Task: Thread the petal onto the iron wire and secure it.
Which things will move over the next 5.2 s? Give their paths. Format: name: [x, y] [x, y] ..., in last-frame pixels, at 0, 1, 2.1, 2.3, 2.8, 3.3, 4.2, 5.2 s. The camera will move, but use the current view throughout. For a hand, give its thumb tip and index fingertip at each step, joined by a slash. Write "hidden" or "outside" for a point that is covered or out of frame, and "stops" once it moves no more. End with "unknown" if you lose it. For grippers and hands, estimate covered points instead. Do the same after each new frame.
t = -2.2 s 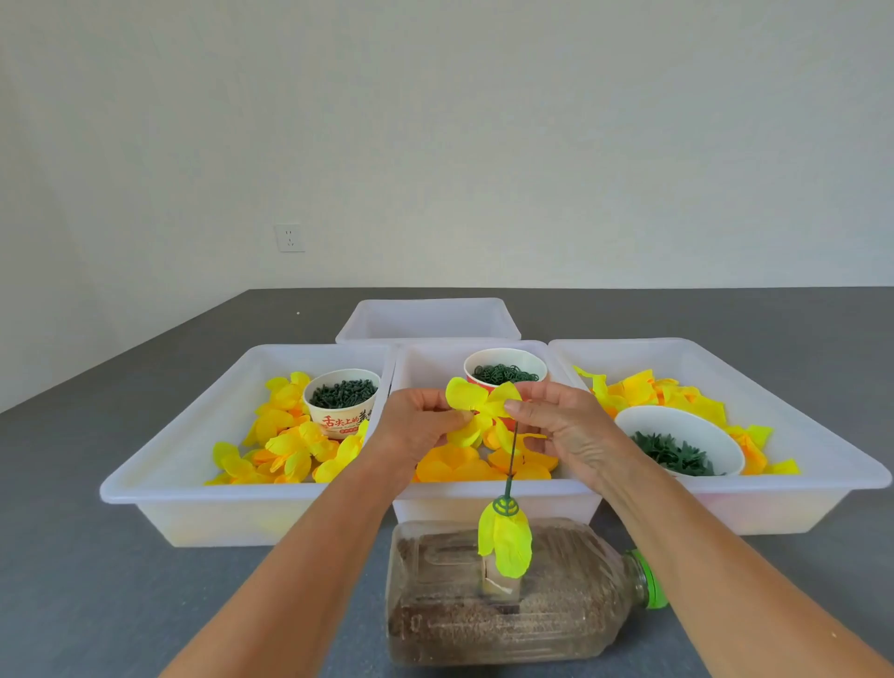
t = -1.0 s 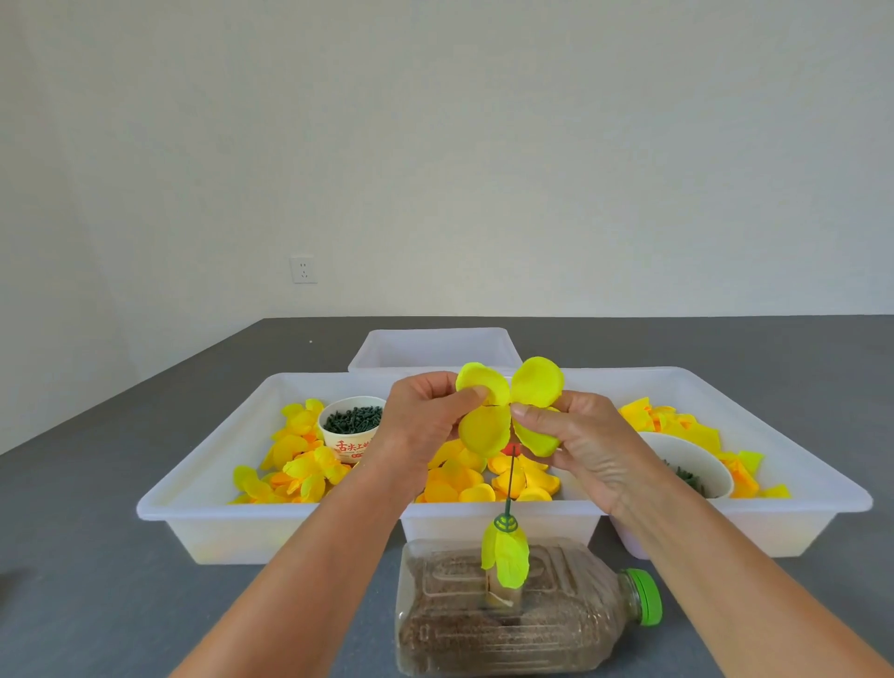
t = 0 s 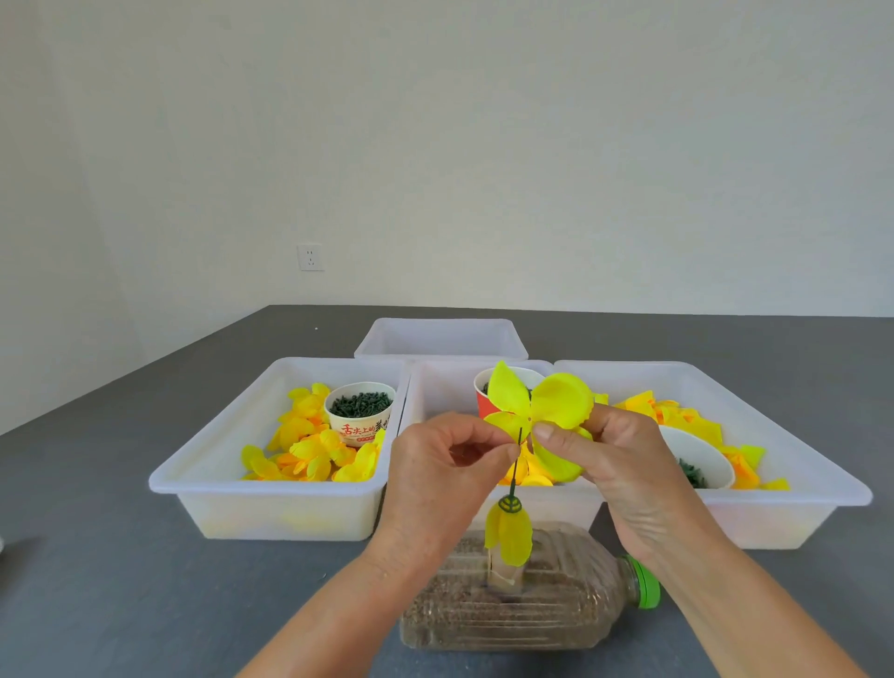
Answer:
yellow four-lobed fabric petal: [535, 417] [522, 422] [520, 431] [518, 429] [509, 458] [510, 479] [513, 506] [514, 516]
left hand: [515, 449]/[521, 448] [518, 443]/[522, 445] [493, 425]/[483, 363] [488, 415]/[501, 397] [482, 453]/[497, 420] [491, 474]/[493, 467] [472, 488]/[496, 477] [469, 494]/[496, 500]
right hand: [528, 430]/[519, 413] [519, 438]/[513, 430] [521, 441]/[511, 428] [517, 440]/[512, 426] [534, 468]/[519, 456] [524, 484]/[516, 471] [541, 502]/[518, 493] [539, 503]/[512, 500]

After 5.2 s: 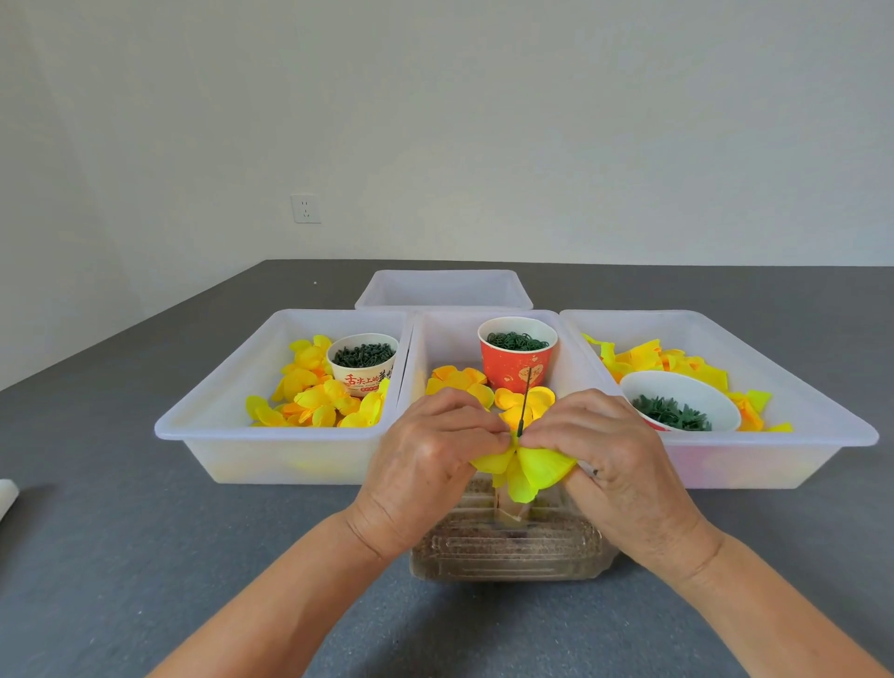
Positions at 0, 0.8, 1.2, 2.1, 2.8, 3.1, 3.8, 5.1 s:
yellow four-lobed fabric petal: [522, 457] [522, 459] [515, 441] [523, 463] [520, 461] [523, 466] [519, 472] [527, 471]
left hand: [477, 437]/[504, 442] [482, 435]/[502, 439] [475, 445]/[499, 431] [484, 431]/[506, 442] [432, 444]/[501, 429] [506, 426]/[519, 414] [536, 433]/[536, 432] [540, 437]/[530, 437]
right hand: [548, 444]/[520, 442] [541, 445]/[521, 442] [536, 432]/[527, 421] [545, 458]/[525, 454] [567, 456]/[533, 432] [516, 427]/[516, 428] [511, 447]/[520, 447] [466, 413]/[468, 412]

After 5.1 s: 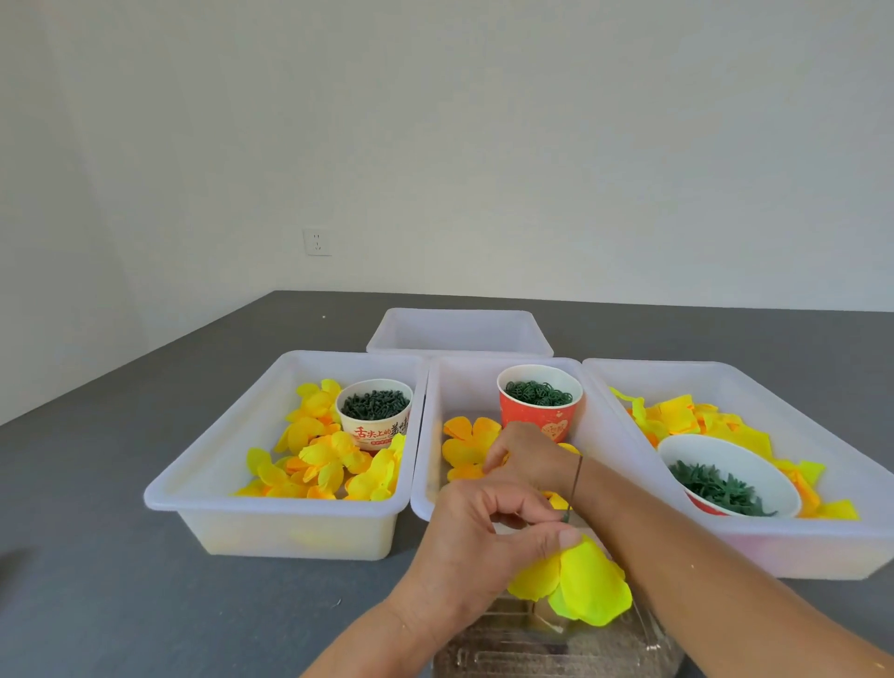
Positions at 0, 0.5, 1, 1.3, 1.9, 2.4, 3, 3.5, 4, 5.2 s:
yellow four-lobed fabric petal: hidden [484, 441] [522, 405] [550, 415] [560, 432] [580, 444] [586, 472] [577, 494] [568, 516] [563, 547]
left hand: [590, 536]/[580, 541] [583, 536]/[578, 540] [585, 540]/[572, 541] [585, 541]/[569, 545] [583, 543]/[574, 540] [585, 541]/[576, 540] [586, 539]/[574, 533] [582, 539]/[576, 519] [539, 523]/[552, 511] [551, 509]/[542, 509]
right hand: [486, 476]/[487, 473] [495, 464]/[505, 478] [522, 420]/[522, 400] [549, 424]/[548, 398] [558, 437]/[562, 416] [587, 446]/[572, 428] [598, 475]/[578, 450] [592, 478]/[573, 455] [580, 497]/[563, 485] [576, 526]/[565, 525]

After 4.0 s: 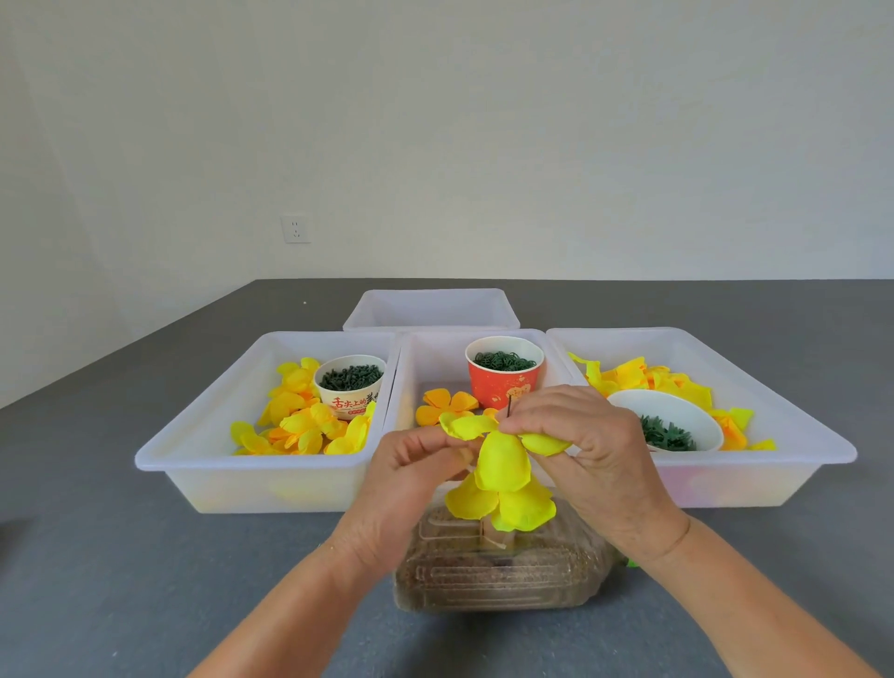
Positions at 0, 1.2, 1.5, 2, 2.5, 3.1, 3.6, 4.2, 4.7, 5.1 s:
yellow four-lobed fabric petal: [503, 446] [501, 474] [499, 477] [500, 481] [503, 490] [504, 495] [504, 500] [504, 500] stops
left hand: [480, 455]/[493, 447] [495, 447]/[487, 447] [496, 457]/[488, 447] [492, 464]/[485, 456] [492, 458]/[493, 428] [505, 467]/[508, 461] [513, 464]/[505, 464] [512, 470]/[504, 468] [518, 470]/[504, 468] [502, 464]/[507, 452]
right hand: [516, 432]/[501, 422] [514, 457]/[505, 457] [516, 464]/[505, 464] [519, 468]/[505, 468] [502, 458]/[505, 468] [499, 469]/[503, 470] [505, 473]/[502, 473] [504, 477]/[510, 470] [571, 392]/[568, 395] [574, 355]/[576, 352]

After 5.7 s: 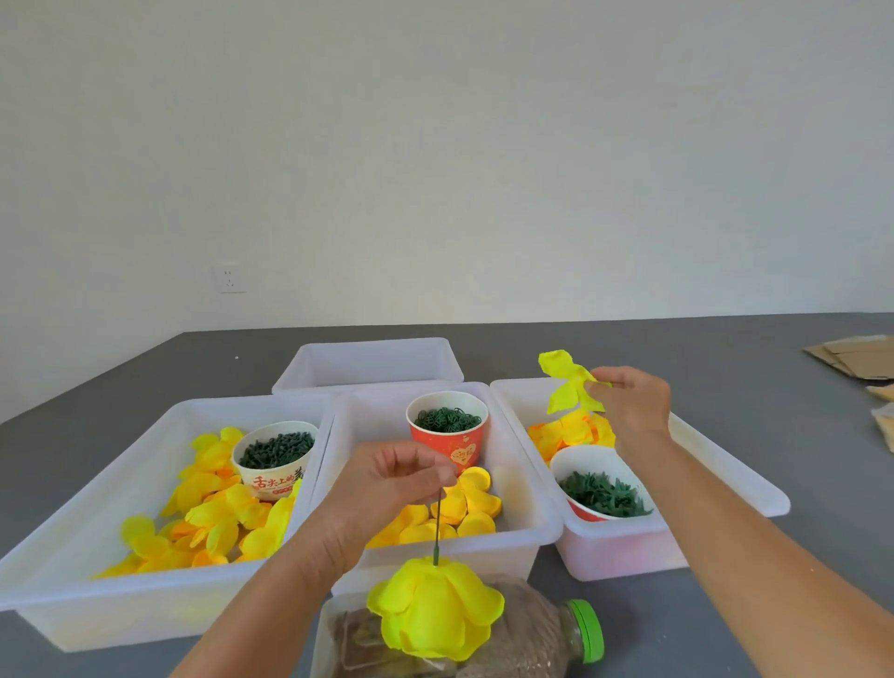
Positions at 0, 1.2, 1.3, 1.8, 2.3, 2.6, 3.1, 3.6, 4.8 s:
large yellow fabric petal with curled edges: [571, 382] [456, 418] [464, 431] [472, 435] [468, 427] [461, 418] [459, 423] [475, 419] [447, 425]
left hand: [447, 474]/[453, 474] [436, 427]/[432, 402] [445, 440]/[441, 416] [435, 434]/[436, 419] [481, 416]/[457, 400] [435, 383]/[450, 401] [433, 390]/[452, 396] [381, 432]/[441, 355] [428, 444]/[425, 408]
right hand: [585, 388]/[588, 376] [458, 439]/[465, 407] [477, 427]/[469, 417] [475, 425]/[471, 426] [461, 424]/[475, 374] [471, 418]/[458, 377] [473, 423]/[459, 404] [481, 407]/[482, 384] [450, 423]/[452, 420]

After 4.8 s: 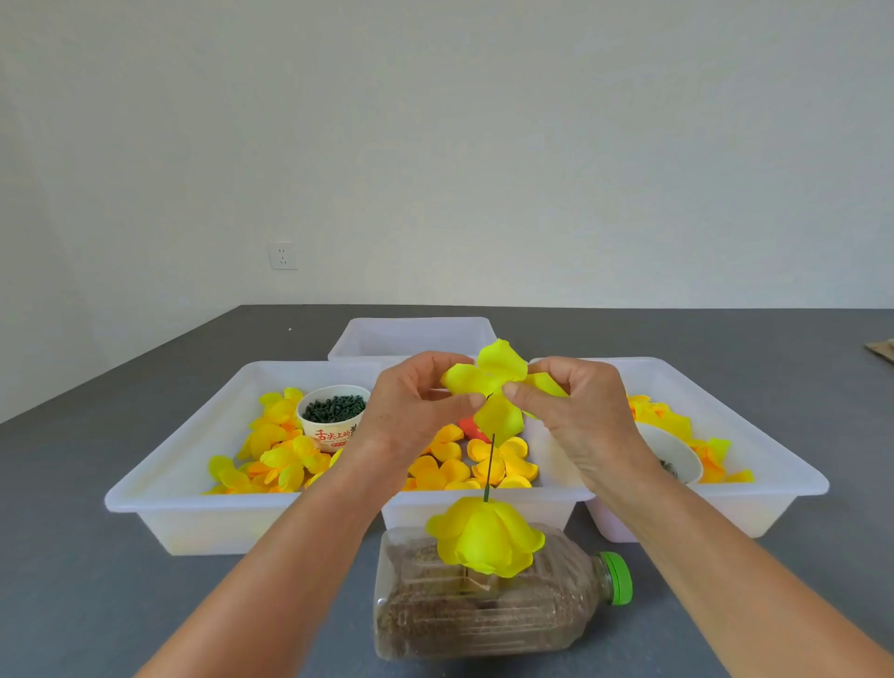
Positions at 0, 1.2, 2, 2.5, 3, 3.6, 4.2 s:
large yellow fabric petal with curled edges: [500, 383] [497, 424] [498, 432] [489, 451] [496, 476] [490, 500] [492, 508]
left hand: [481, 401]/[478, 369] [498, 463]/[501, 456] [497, 460]/[504, 459] [481, 448]/[459, 421] [454, 457]/[473, 455] [464, 476]/[472, 471] [445, 500]/[467, 486]
right hand: [501, 383]/[504, 380] [494, 437]/[495, 438] [495, 439]/[490, 414] [503, 449]/[476, 444] [500, 476]/[499, 451] [535, 486]/[494, 477] [518, 499]/[488, 487]

